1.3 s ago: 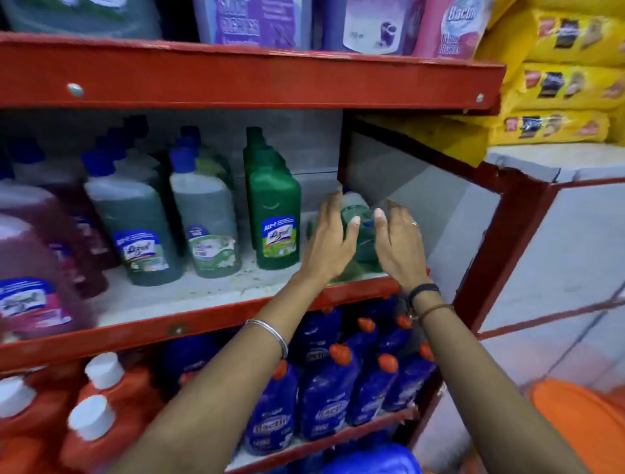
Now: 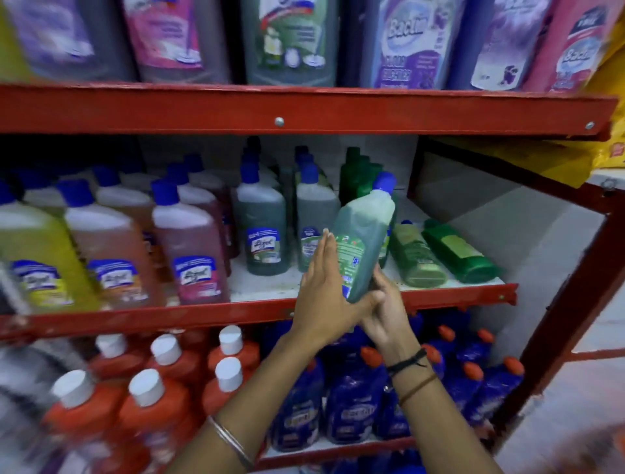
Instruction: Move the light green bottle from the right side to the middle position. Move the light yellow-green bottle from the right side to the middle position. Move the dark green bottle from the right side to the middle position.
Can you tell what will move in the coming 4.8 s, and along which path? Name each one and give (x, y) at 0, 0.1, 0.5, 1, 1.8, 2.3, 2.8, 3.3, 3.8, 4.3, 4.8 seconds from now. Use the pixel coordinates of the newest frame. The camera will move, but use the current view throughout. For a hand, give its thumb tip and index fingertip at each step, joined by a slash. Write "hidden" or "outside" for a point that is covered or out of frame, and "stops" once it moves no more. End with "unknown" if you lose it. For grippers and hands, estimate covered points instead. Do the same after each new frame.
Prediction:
grey-green Lizol bottle with blue cap: (359, 239) (336, 240) (270, 234) (260, 234) (263, 240) stops
light yellow-green Bactin bottle with blue cap: (416, 256) (416, 256) (416, 256) (416, 256) (416, 245) (435, 234) (388, 244) (332, 234) (322, 235) stops
left hand: (385, 293)/(332, 232) (350, 281)/(317, 231) (260, 256)/(246, 225) (249, 264)/(231, 232) (420, 260)/(407, 253) (421, 244)/(413, 224) (398, 280)/(384, 236) (335, 275)/(316, 238) (317, 277)/(297, 237) (406, 253)/(405, 236) (463, 256)/(443, 244)
right hand: (371, 260)/(346, 249) (348, 252)/(321, 246) (273, 247)/(277, 227) (264, 251)/(272, 230) (435, 260)/(432, 262) (432, 235)/(420, 237) (399, 245)/(372, 239) (347, 241)/(350, 216) (339, 249)/(345, 226) (424, 229)/(425, 222) (463, 240)/(462, 253)

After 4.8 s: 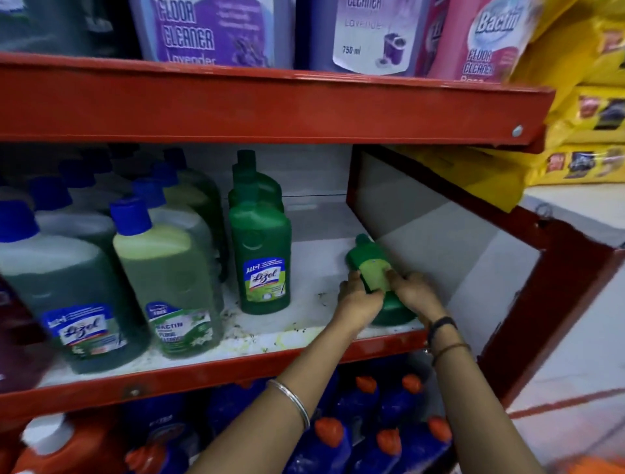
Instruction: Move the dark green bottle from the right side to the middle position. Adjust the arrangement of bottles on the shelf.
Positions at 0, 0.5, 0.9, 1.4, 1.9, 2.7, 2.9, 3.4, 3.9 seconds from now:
dark green Lizol bottle with green cap: (379, 279) (365, 270) (330, 298) (276, 259) (268, 273) (266, 281) stops
left hand: (381, 291)/(363, 273) (356, 293)/(344, 255) (353, 399)/(297, 299) (257, 309)/(248, 264) (247, 319)/(239, 279) (228, 341)/(229, 312) (142, 356)/(138, 322) (133, 380)/(130, 307) (93, 405)/(115, 335)
right hand: (386, 268)/(388, 282) (383, 267)/(365, 274) (310, 375)/(287, 339) (275, 296)/(290, 264) (275, 306)/(287, 280) (289, 324)/(292, 304) (236, 358)/(232, 320) (215, 354)/(216, 304) (175, 384)/(207, 327)

